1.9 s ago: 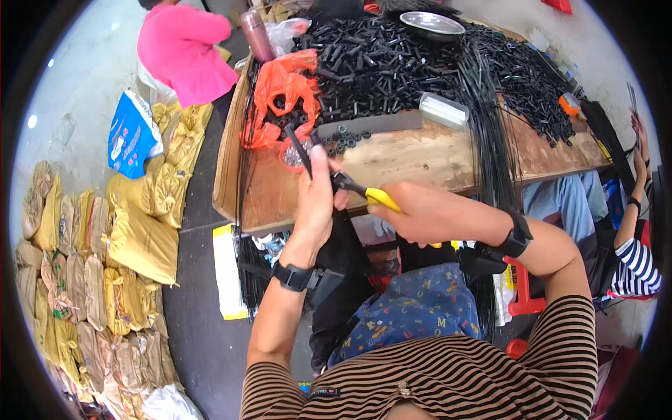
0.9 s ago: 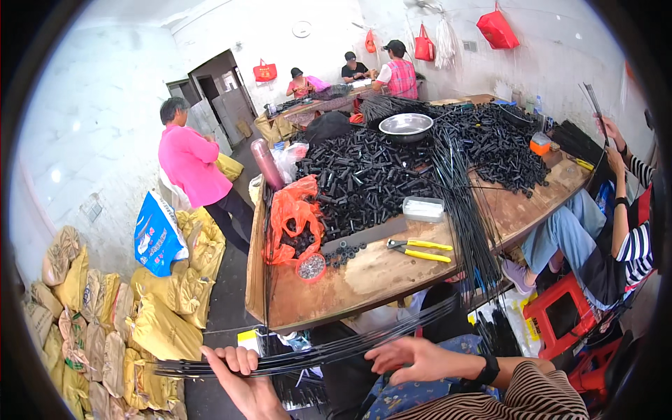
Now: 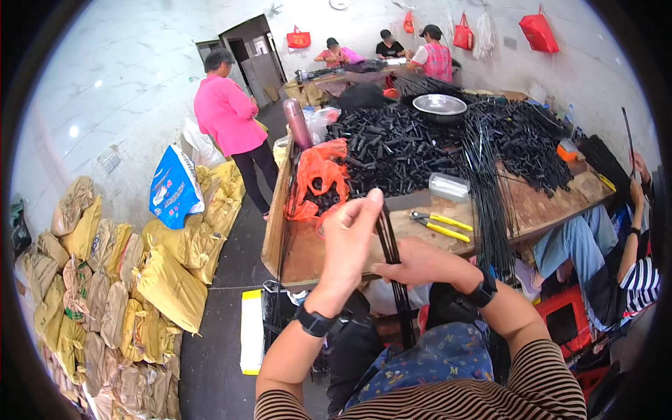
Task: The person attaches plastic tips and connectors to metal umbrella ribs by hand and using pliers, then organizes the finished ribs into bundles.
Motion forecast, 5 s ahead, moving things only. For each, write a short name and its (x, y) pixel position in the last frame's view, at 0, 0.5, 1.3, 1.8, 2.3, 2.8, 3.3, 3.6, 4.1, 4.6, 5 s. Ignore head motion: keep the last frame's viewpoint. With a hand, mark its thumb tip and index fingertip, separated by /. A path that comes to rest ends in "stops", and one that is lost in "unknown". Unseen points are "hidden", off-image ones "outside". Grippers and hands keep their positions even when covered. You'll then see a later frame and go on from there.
bundle of black umbrella ribs: (394, 262) (389, 263) (391, 258) (402, 252) (423, 239) (425, 237) (428, 236) (430, 236) (428, 232) (425, 238) (425, 241)
left hand: (373, 195)/(385, 206) (367, 194)/(385, 194) (377, 211)/(364, 193) (400, 200)/(386, 186) (335, 202)/(333, 203) (361, 201)/(360, 198) (351, 189)/(348, 185) (354, 174)/(356, 163) (353, 167)/(357, 160) (387, 188)/(382, 183) (391, 192)/(384, 184)
right hand: (377, 270)/(392, 275) (379, 211)/(376, 209) (389, 202)/(384, 212) (406, 186)/(400, 190) (435, 182)/(429, 188) (435, 183)/(429, 190) unknown

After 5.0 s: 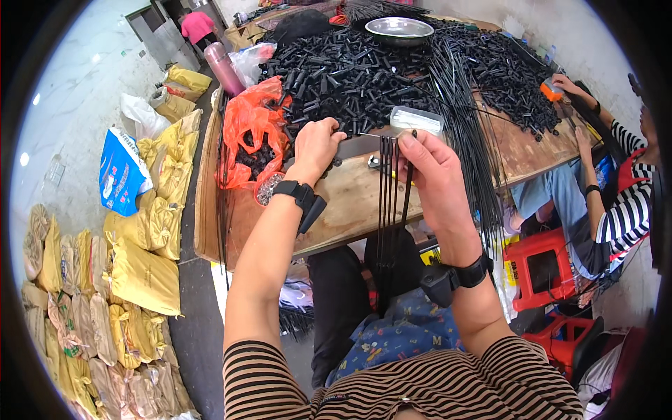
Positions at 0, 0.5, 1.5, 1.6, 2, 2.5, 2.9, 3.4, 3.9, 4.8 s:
bundle of black umbrella ribs: (391, 210) (397, 206) (386, 212) (381, 217) (365, 222) (363, 224) (356, 229) stops
black plastic runner tube: (342, 136) (355, 156) (354, 177) (354, 177) (354, 177) (354, 177) (354, 177) hidden hidden hidden
small black plastic ring: hidden hidden (331, 149) (332, 145) (315, 155) (324, 146) (326, 143) (330, 144) stops
left hand: (344, 134)/(335, 125) (344, 161)/(340, 150) (334, 148)/(335, 140) (327, 142)/(337, 137) (326, 159)/(310, 140) (332, 151)/(321, 132) (318, 156)/(326, 129) (320, 155)/(330, 132) stops
right hand: (406, 136)/(396, 144) (410, 134)/(398, 138) (395, 129)/(388, 141) (386, 131)/(380, 142) (364, 137)/(357, 146) (362, 137)/(354, 148) (338, 172)/(338, 158) (336, 173)/(339, 164) (339, 170)/(340, 165) (333, 167)/(331, 167)

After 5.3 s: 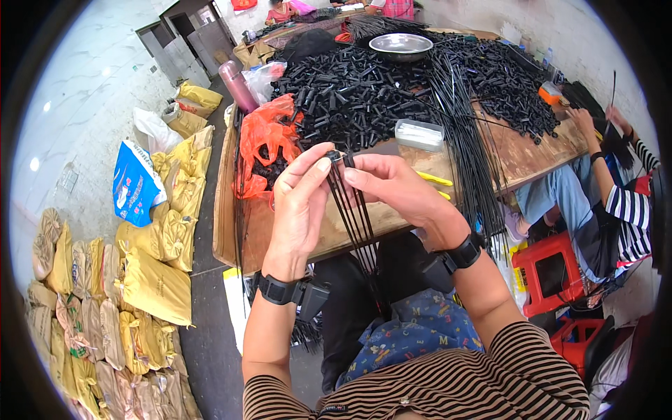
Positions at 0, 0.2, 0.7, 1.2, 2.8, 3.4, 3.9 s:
yellow-handled pliers: (434, 183) (434, 183) (434, 183) (434, 183) (434, 183) (407, 174) (399, 172)
bundle of black umbrella ribs: (358, 231) (359, 230) (357, 234) (345, 236) (344, 243) (350, 235) (342, 240)
small black plastic ring: (333, 156) (335, 158) (330, 162) (312, 162) (310, 161) (320, 156) hidden
left hand: (324, 162)/(329, 143) (324, 166)/(331, 147) (312, 173)/(322, 150) (320, 172)/(316, 152) (321, 164)/(315, 146) (336, 161)/(327, 141) (301, 149)/(333, 143)
right hand: (344, 176)/(342, 182) (347, 181)/(344, 188) (339, 185)/(342, 189) (330, 191)/(326, 194) (329, 199)/(332, 187) (342, 150)/(351, 157) (404, 183)/(407, 168)

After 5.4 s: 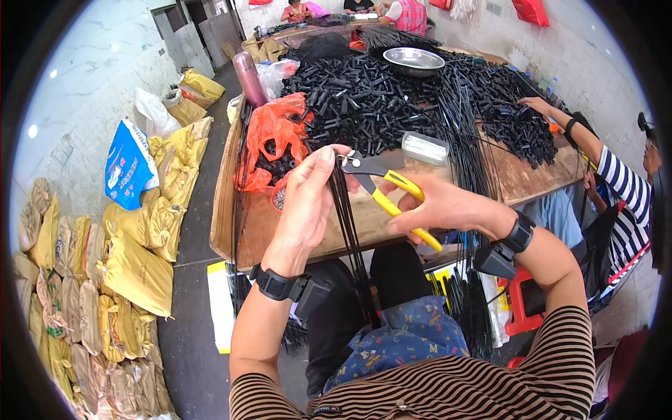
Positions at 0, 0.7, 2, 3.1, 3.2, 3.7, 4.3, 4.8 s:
yellow-handled pliers: (386, 189) (382, 160) (375, 171) (382, 197) (384, 197) (379, 196) (376, 171) (324, 191)
bundle of black umbrella ribs: (352, 236) (341, 243) (339, 242) (343, 245) (344, 245) (344, 244) (328, 247) (291, 255)
left hand: (326, 148)/(349, 147) (320, 152)/(341, 150) (311, 150)/(337, 155) (319, 163)/(352, 167) (320, 164)/(353, 167) (321, 158)/(350, 162) (285, 162)/(318, 162) (242, 189)/(275, 174)
right hand: (392, 226)/(385, 201) (408, 186)/(400, 144) (405, 188)/(392, 150) (401, 190)/(375, 216) (404, 191)/(375, 219) (391, 199)/(371, 230) (383, 185)/(382, 204) (329, 206)/(328, 211)

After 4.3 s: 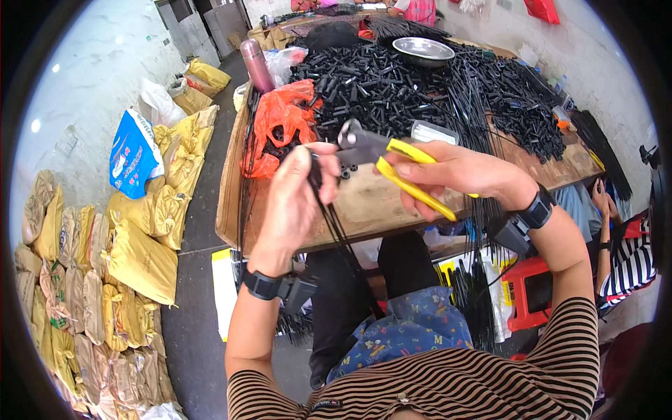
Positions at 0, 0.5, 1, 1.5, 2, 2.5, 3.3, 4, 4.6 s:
yellow-handled pliers: (388, 157) (336, 176) (341, 175) (349, 175) (288, 171) (296, 184) (317, 125) (343, 123) (321, 143)
bundle of black umbrella ribs: (339, 233) (301, 241) (313, 240) (318, 239) (270, 249) (244, 277) (299, 230) (321, 227) (326, 233)
left hand: (297, 146)/(330, 147) (251, 174)/(286, 159) (270, 168)/(300, 157) (283, 162)/(309, 158) (217, 200)/(238, 185) (189, 248)/(215, 234) (250, 168)/(285, 157) (287, 152)/(316, 146) (286, 154)/(321, 146)
right hand: (396, 171)/(394, 191) (341, 191)/(339, 197) (348, 190)/(352, 196) (358, 197)/(357, 189) (306, 181)/(302, 172) (317, 182)/(312, 175) (294, 160)/(298, 153) (314, 159)/(318, 146) (312, 155)/(319, 136)

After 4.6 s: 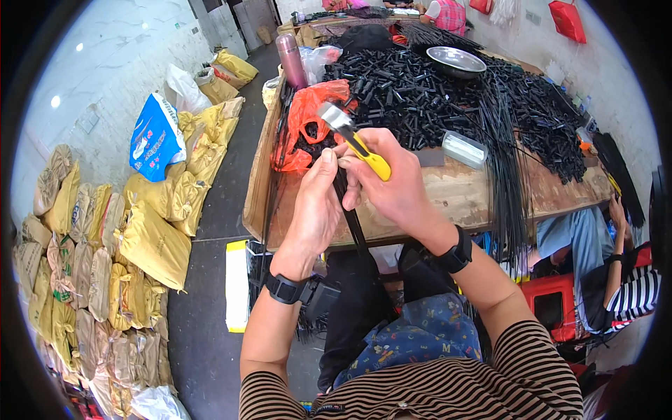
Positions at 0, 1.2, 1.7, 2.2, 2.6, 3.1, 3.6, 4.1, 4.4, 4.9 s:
yellow-handled pliers: (359, 145) (381, 167) (376, 176) (381, 170) (427, 167) (442, 178) (430, 178) hidden hidden hidden
bundle of black umbrella ribs: (357, 233) (348, 233) (346, 233) (350, 237) (343, 227) (180, 326) (269, 321) (288, 313) (292, 309) (294, 305)
left hand: (325, 152)/(358, 148) (320, 152)/(346, 162) (310, 153)/(342, 160) (319, 154)/(347, 165) (368, 245)/(370, 241) (164, 310)/(176, 309) (279, 321)/(278, 328) (302, 319)/(295, 322) (306, 314)/(297, 318) (308, 313)/(303, 319)
right hand: (351, 155)/(359, 137) (381, 171)/(391, 185) (380, 183)/(377, 187) (385, 178)/(411, 185) (427, 178)/(429, 167) (441, 193)/(455, 178) (437, 181)/(435, 173) (413, 207)/(420, 210) (425, 200)/(429, 192) (469, 196)/(467, 186)

